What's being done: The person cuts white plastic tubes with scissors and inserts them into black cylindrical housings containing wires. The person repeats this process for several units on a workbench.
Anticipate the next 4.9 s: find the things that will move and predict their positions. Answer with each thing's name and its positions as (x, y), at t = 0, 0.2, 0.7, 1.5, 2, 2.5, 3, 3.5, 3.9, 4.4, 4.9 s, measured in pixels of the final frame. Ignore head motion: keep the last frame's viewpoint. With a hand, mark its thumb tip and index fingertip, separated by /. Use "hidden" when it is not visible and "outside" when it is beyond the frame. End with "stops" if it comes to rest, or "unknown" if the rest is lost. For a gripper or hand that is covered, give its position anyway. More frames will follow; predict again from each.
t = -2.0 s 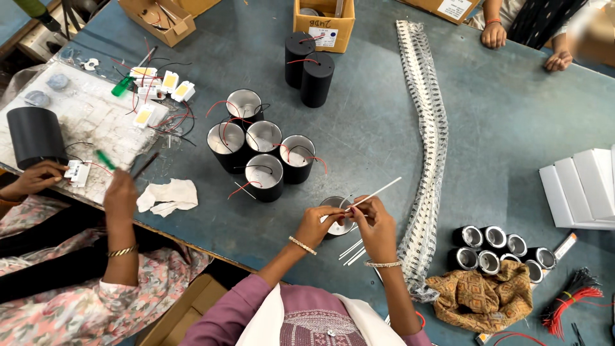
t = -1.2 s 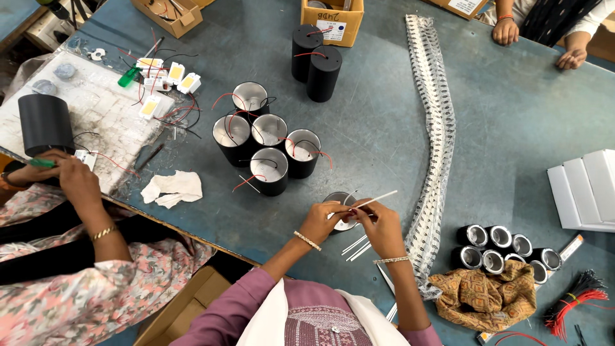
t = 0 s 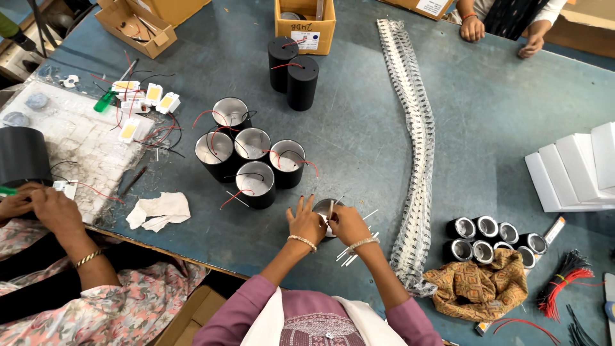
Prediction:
black cylindrical housing with wires: (327, 217) (329, 219) (326, 219) (186, 205) (201, 209) stops
black cylindrical housing with wires: (256, 185) (256, 185) (256, 185) (256, 185) (260, 186) (296, 224) (307, 224) (324, 226) stops
thin white plastic tube: (331, 211) (322, 213) (310, 215) (176, 193) (178, 197) (178, 197) hidden hidden hidden hidden hidden
thin white plastic tube: (369, 215) (369, 215) (369, 215) (369, 215) (369, 215) (352, 219) (362, 216) (370, 191) (368, 199) (352, 201) (350, 195)
left hand: (323, 225)/(321, 224) (323, 227)/(323, 224) (312, 220)/(307, 209) (173, 213)/(176, 216) (273, 206)/(262, 193) (289, 245)/(289, 240) (304, 217)/(303, 213) (306, 212)/(312, 205) (296, 210)/(304, 205) (297, 210)/(300, 203) (301, 210)/(304, 207)
right hand: (330, 221)/(329, 217) (329, 225)/(326, 220) (321, 223)/(319, 220) (360, 241)/(366, 246) (356, 226)/(362, 230) (349, 231)/(356, 236) (341, 227)/(348, 221) (322, 203)/(327, 187) (321, 200)/(318, 195) (309, 209)/(307, 205) (306, 209)/(307, 204)

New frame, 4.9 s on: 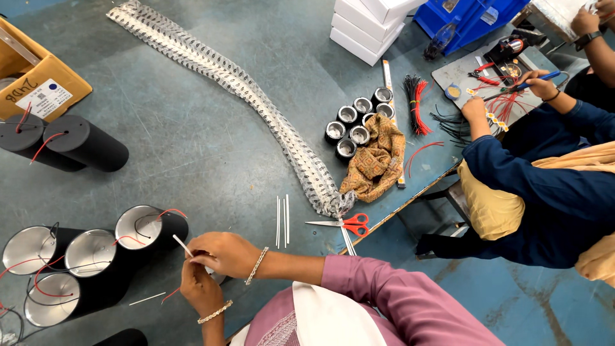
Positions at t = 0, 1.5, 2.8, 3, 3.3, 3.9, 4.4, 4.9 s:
black cylindrical housing with wires: (213, 272) (213, 272) (213, 272) (213, 272) (213, 272) (213, 272) (194, 272) (193, 273)
thin white plastic tube: (183, 246) (169, 254) (191, 260) (190, 262) (189, 260) (189, 262) (188, 270) (195, 270)
left hand: (198, 259)/(199, 253) (215, 259)/(213, 261) (218, 256)/(211, 256) (215, 253)/(212, 255) (213, 256)/(212, 257) (218, 255)/(212, 255) (210, 258)/(209, 256) (205, 257)/(207, 257)
right hand: (194, 262)/(191, 256) (205, 258)/(201, 255) (209, 261)/(202, 256) (207, 262)/(202, 256) (210, 261)/(206, 256) (206, 261)/(207, 260) (209, 266)/(210, 264) (205, 263)/(203, 263)

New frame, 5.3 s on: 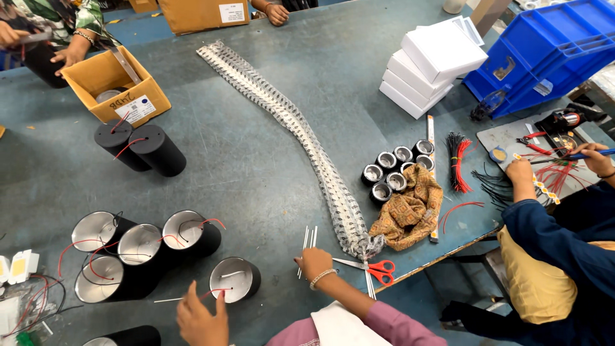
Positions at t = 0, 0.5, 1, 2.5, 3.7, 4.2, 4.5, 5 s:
thin white plastic tube: hidden (303, 247) (296, 245) (246, 271) (247, 259) (244, 264) (248, 261) (249, 278)
left hand: (220, 296)/(197, 286) (211, 309)/(209, 304) (242, 290)/(240, 284) (236, 293)/(240, 281) (250, 297)/(251, 289) (246, 294)/(246, 289) stops
right hand: (293, 261)/(306, 260) (300, 266)/(308, 261) (303, 262)/(308, 260) (242, 288)/(238, 282) (245, 282)/(243, 277) (244, 290)/(245, 284) (241, 288)/(251, 282) (241, 292)/(251, 292)

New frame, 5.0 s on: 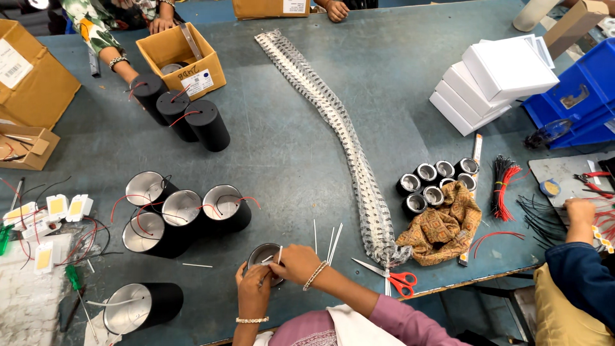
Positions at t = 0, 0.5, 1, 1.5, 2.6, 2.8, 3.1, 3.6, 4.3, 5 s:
thin white plastic tube: (265, 252) (265, 252) (265, 252) (265, 252) (261, 256) (261, 256) (260, 255) (254, 252) (229, 268) hidden
thin white plastic tube: (280, 256) (284, 244) (278, 243) (269, 245) (263, 244) (262, 244) (262, 247) (255, 250) (243, 252) hidden
left hand: (270, 271)/(272, 270) (275, 267)/(271, 260) (276, 256)/(273, 250) (274, 261)/(275, 246) (270, 266)/(267, 257) (271, 267)/(268, 258) (271, 267)/(267, 256) (268, 263)/(263, 251) (251, 249)/(244, 242) (256, 280)/(245, 264)
right hand: (270, 267)/(278, 270) (281, 258)/(278, 253) (275, 258)/(280, 251) (277, 261)/(273, 258) (277, 265)/(275, 260) (275, 266)/(276, 260) (277, 267)/(275, 263) (272, 262)/(272, 261) (253, 272)/(252, 271) (264, 276)/(261, 272)

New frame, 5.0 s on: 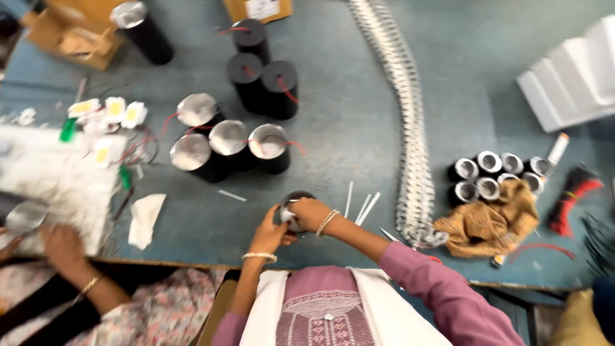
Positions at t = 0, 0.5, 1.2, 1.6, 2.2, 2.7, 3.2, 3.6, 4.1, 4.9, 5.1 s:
black cylindrical housing with wires: (297, 211) (291, 209) (311, 209) (306, 210) (303, 209) (306, 208) (292, 219) (201, 218) (182, 219) stops
black cylindrical housing with wires: (270, 148) (270, 148) (270, 148) (270, 148) (270, 148) (270, 148) (270, 148) (270, 148) (270, 148) (309, 206) (306, 204)
thin white plastic tube: hidden hidden (295, 196) (288, 197) (284, 192) (292, 189) (285, 209) (189, 210) (167, 213) stops
left hand: (287, 222)/(279, 204) (283, 223)/(266, 205) (291, 213)/(285, 211) (290, 212)/(285, 208) (292, 213)/(291, 206) (292, 215)/(285, 203) (274, 222)/(276, 223) (191, 232)/(194, 228) (242, 212)/(228, 196) (317, 227)/(306, 226) (313, 224)/(301, 212)
right hand: (296, 220)/(294, 215) (286, 226)/(289, 216) (292, 215)/(290, 211) (290, 218)/(291, 215) (288, 213)/(289, 212) (289, 215)/(289, 209) (348, 216)/(347, 214) (369, 219)/(378, 226) (370, 221)/(375, 222) (375, 215)/(377, 217) (380, 205)/(379, 207)

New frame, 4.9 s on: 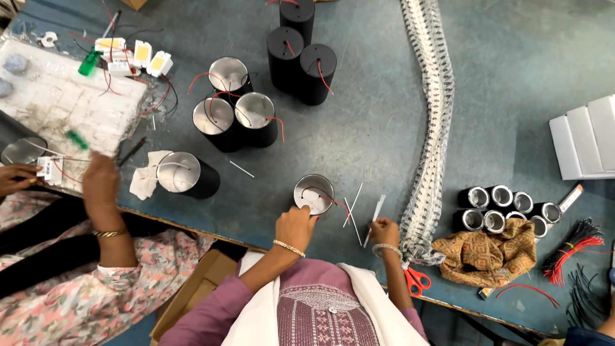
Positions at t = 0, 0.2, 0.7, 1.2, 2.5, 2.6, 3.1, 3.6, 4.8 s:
thin white plastic tube: (376, 216) (382, 208) (386, 196) (358, 170) (335, 175) (336, 175) (347, 170) (333, 178) (306, 176)
left hand: (318, 216)/(306, 212) (316, 212)/(307, 198) (312, 183)/(310, 181) (309, 184)/(307, 180) (309, 183)/(308, 178) (309, 183)/(308, 178) (309, 184)/(309, 180) (299, 184)/(298, 181) (298, 190)/(297, 184)
right hand: (371, 220)/(372, 222) (379, 211)/(378, 213) (379, 205)/(378, 212) (342, 173)/(342, 173) (319, 183)/(321, 179) (319, 182)/(321, 180) (325, 180)/(324, 181) (317, 183)/(315, 179) (307, 196)/(311, 189)

